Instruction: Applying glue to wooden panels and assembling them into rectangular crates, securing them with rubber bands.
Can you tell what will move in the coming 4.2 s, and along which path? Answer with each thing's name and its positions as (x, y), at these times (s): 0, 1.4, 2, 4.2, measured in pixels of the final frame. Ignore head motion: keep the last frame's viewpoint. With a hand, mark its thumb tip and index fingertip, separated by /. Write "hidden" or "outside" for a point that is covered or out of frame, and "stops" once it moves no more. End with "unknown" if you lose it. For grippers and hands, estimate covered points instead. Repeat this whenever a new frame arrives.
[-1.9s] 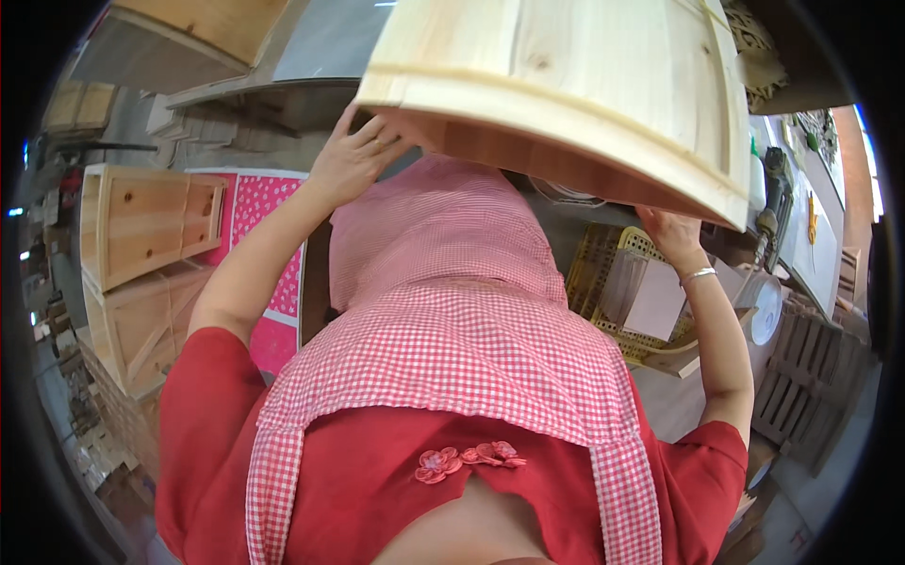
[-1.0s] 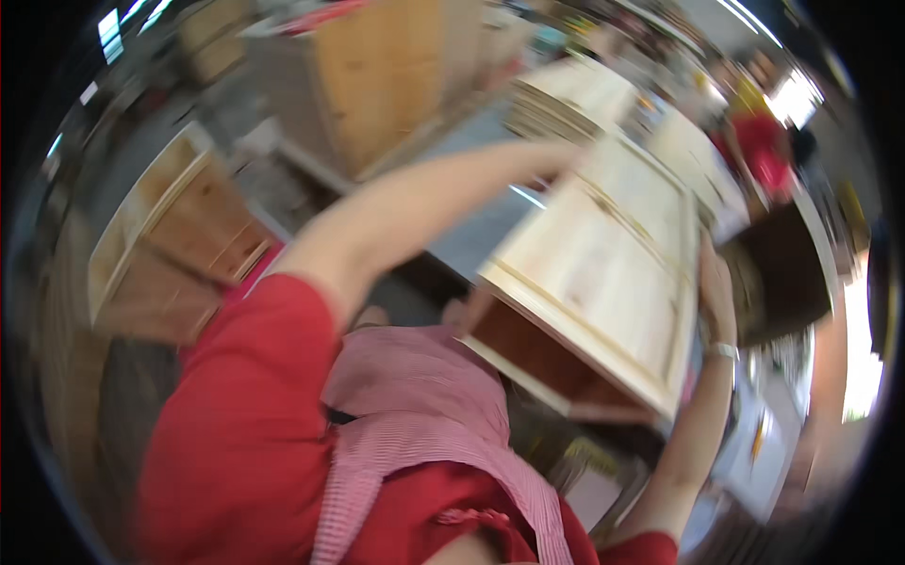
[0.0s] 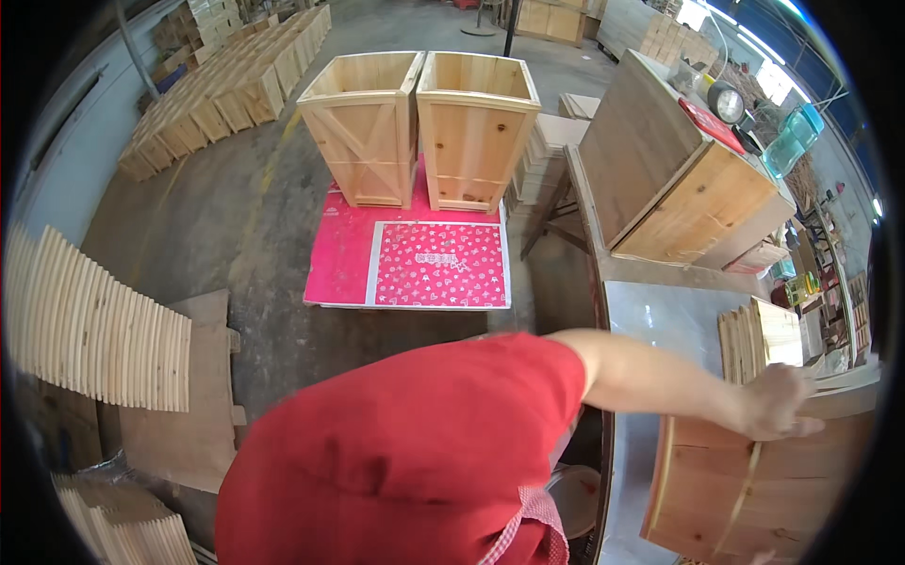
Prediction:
wooden crate with cross braces: (749, 483) (740, 466) (748, 509) (717, 511)
tan rubber band: (741, 494) (686, 489) (701, 528) (707, 503)

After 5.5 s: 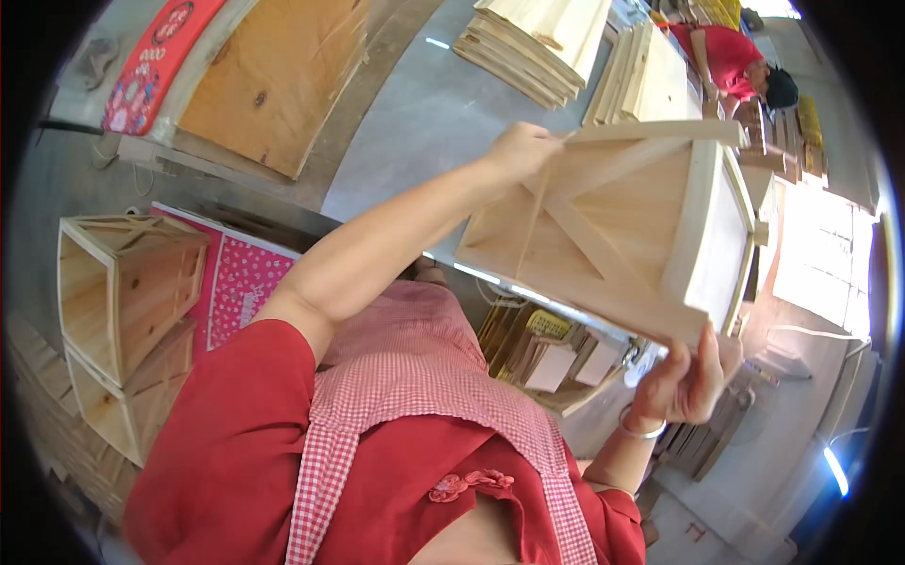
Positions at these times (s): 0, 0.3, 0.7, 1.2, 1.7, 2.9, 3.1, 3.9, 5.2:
wooden crate with cross braces: (615, 226) (620, 232) (654, 225) (643, 223) (643, 223) (632, 213) (634, 213) (635, 239) (648, 254)
tan rubber band: (533, 219) (543, 216) hidden hidden hidden hidden hidden (637, 269) hidden
left hand: (560, 147)/(552, 161) (532, 245)/(522, 261) (493, 206)/(494, 217) (717, 100)/(695, 115) (708, 87)/(690, 113) (700, 74)/(680, 102) (704, 76)/(680, 102) (687, 54)/(663, 91) (800, 304)/(830, 250)
right hand: (673, 331)/(708, 323) (661, 331)/(699, 320) (663, 341)/(695, 319) (756, 206)/(741, 200) (755, 197)/(737, 195) (758, 193)/(738, 202) (757, 200)/(737, 208) (660, 204)/(667, 195) (814, 303)/(808, 282)

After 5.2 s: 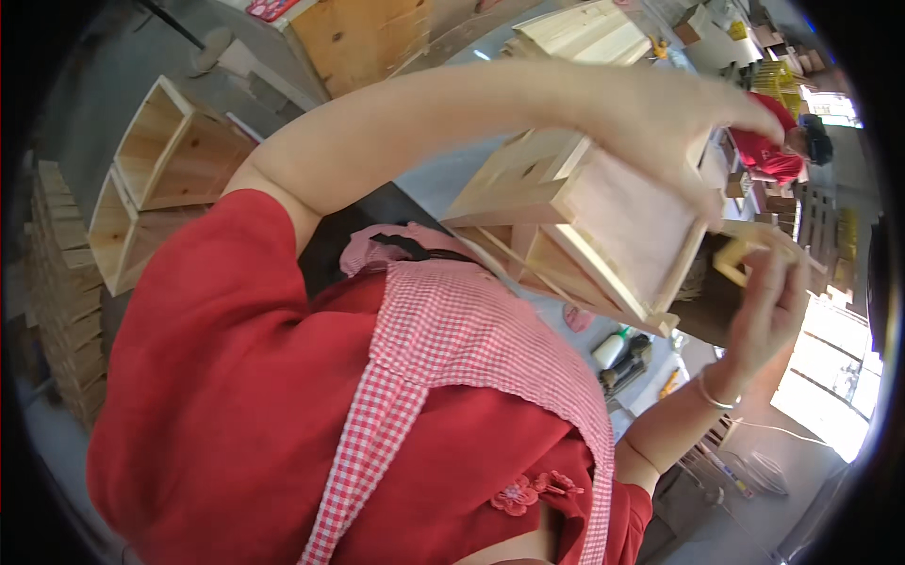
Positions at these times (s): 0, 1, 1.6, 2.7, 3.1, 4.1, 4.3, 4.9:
wooden crate with cross braces: (580, 226) (580, 226) (580, 226) (607, 238) (615, 229) (597, 190) (601, 186) (585, 173)
tan rubber band: (733, 257) (626, 217) (555, 283) (506, 265) hidden hidden hidden hidden
left hand: (721, 191)/(751, 140) (498, 175)/(509, 146) (502, 218)/(489, 188) (462, 253)/(471, 249) (558, 147)/(557, 160) (593, 132)/(600, 105) (581, 117)/(588, 88) (608, 30)/(608, 50)
right hand: (775, 249)/(765, 230) (678, 314)/(693, 312) (633, 325)/(645, 341) (728, 300)/(728, 296) (717, 291)/(713, 279) (681, 259)/(690, 235) (687, 248)/(692, 222) (726, 191)/(712, 183)

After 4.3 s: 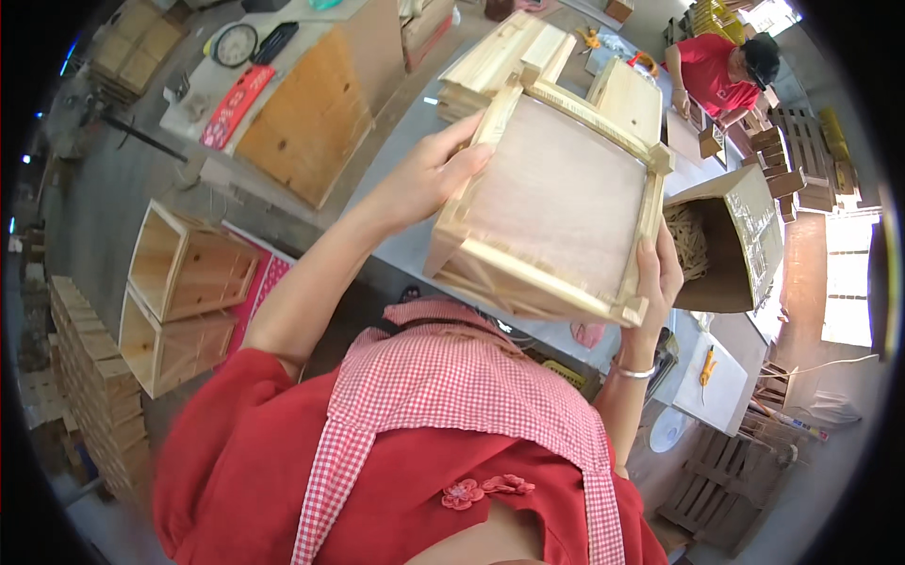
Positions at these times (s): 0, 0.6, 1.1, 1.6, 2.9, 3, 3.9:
wooden crate with cross braces: (552, 205) (538, 196) (528, 203) (527, 212) (509, 207) (501, 202) (530, 163)
left hand: (488, 153)/(497, 119) (499, 54)/(513, 71) (510, 62)/(523, 87) (517, 73)/(529, 100) (458, 152)/(469, 139) (440, 145)/(455, 145) (393, 20)/(473, 54)
right hand: (648, 237)/(652, 208) (678, 161)/(664, 159) (662, 145)/(651, 161) (662, 159)/(650, 173) (622, 235)/(625, 201) (630, 239)/(620, 211) (664, 215)/(631, 175)

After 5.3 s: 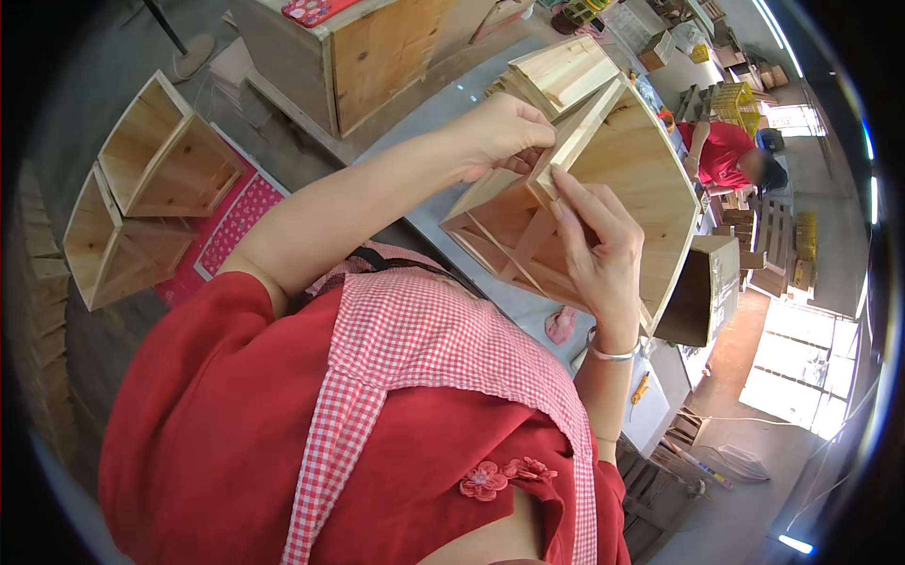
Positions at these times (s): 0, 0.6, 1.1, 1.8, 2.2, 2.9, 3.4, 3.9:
wooden crate with cross braces: (587, 212) (570, 183) (552, 160) (579, 166) (599, 203) (575, 190) (647, 254) (639, 246)
tan rubber band: (544, 158) (559, 155) (595, 153) hidden hidden hidden hidden hidden
left hand: (559, 142)/(557, 150) (570, 98)/(584, 116) (625, 82)/(621, 87) (625, 75)/(610, 80) (613, 82)/(606, 82) (602, 52)/(589, 60) (635, 317)/(674, 294) (658, 228)/(695, 192)
right hand: (561, 214)/(556, 178) (570, 220)/(563, 184) (570, 227)/(564, 192) (592, 225)/(587, 181) (687, 221)/(692, 208) (694, 222)/(699, 204) (632, 308)/(642, 295) (641, 305)/(643, 281)

